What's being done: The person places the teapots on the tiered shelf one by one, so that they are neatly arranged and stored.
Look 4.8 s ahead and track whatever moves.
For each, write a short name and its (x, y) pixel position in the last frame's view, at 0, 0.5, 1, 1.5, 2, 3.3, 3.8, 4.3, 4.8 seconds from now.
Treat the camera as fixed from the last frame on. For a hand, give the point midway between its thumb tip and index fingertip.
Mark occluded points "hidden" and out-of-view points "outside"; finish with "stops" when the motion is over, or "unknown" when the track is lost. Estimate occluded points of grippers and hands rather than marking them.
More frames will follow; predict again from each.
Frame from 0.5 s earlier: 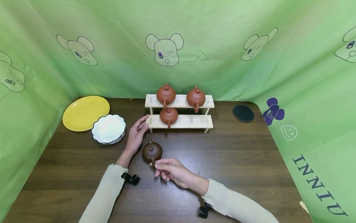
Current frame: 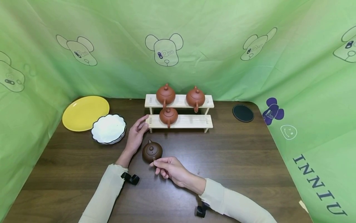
dark brown clay teapot: (152, 152) (153, 151) (158, 148) (166, 146) (177, 142) (192, 125) (192, 120) (192, 117) (192, 116)
right hand: (153, 166) (154, 167) (159, 163) (167, 160) (179, 156) (193, 135) (192, 129) (192, 126) (192, 124)

